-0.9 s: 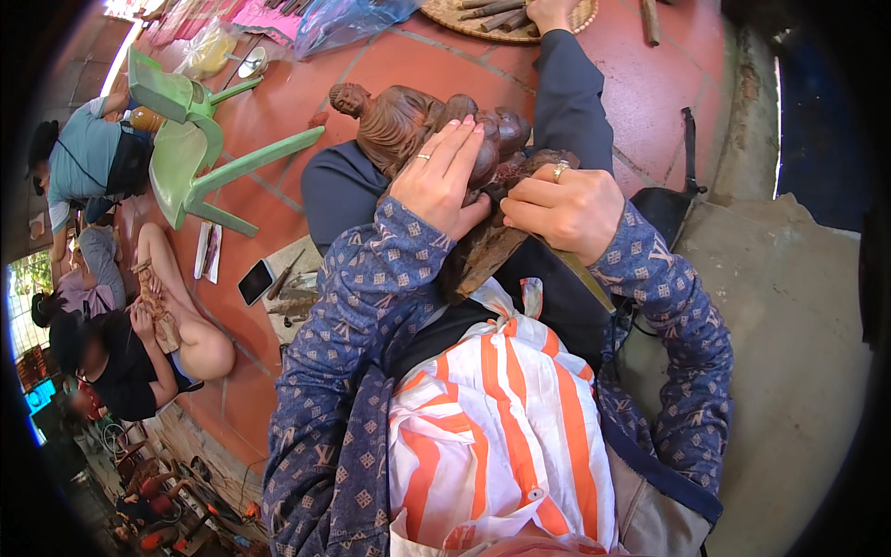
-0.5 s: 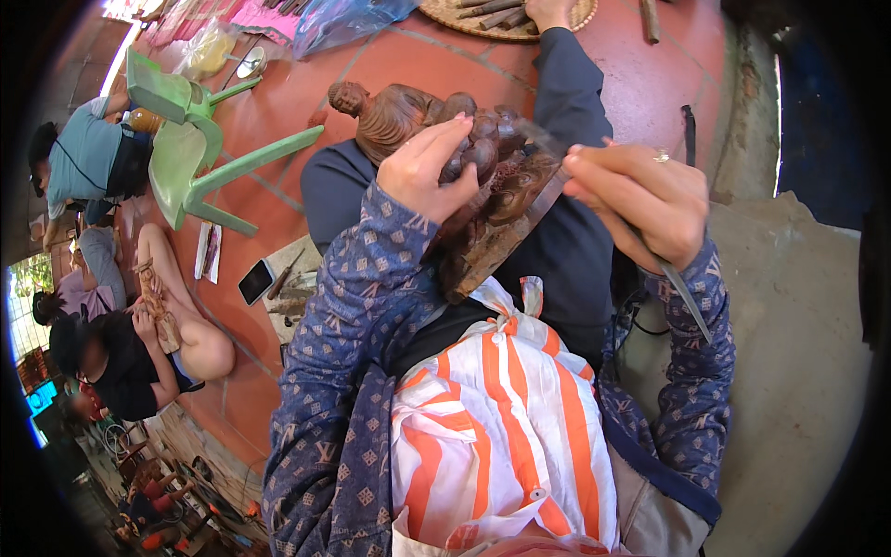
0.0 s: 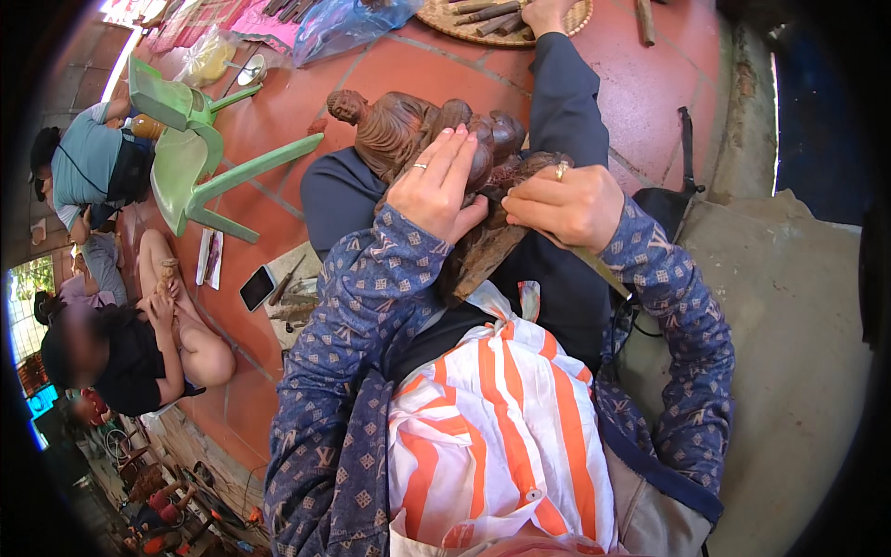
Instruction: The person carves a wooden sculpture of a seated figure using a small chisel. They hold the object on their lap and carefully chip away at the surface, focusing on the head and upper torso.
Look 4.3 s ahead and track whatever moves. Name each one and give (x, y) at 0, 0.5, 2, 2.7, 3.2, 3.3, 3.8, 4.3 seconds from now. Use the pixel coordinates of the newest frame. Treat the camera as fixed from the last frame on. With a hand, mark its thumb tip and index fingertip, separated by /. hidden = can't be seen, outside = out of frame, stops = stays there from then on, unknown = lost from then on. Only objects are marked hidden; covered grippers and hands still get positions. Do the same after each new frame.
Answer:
thin metal chisel: (571, 249) (577, 230) (578, 213) (597, 168) (543, 258) (542, 260) (559, 263) (559, 241)
left hand: (471, 194)/(475, 136) (458, 216)/(443, 132) (455, 215)/(438, 138) (452, 216)/(434, 141) (458, 216)/(441, 137) (461, 215)/(443, 137) (468, 216)/(447, 140) (474, 216)/(446, 148)
right hand: (522, 218)/(515, 206) (528, 218)/(526, 204) (526, 209)/(520, 192) (549, 166)/(541, 145) (502, 229)/(499, 215) (504, 229)/(501, 215) (513, 230)/(515, 218) (501, 209)/(509, 199)

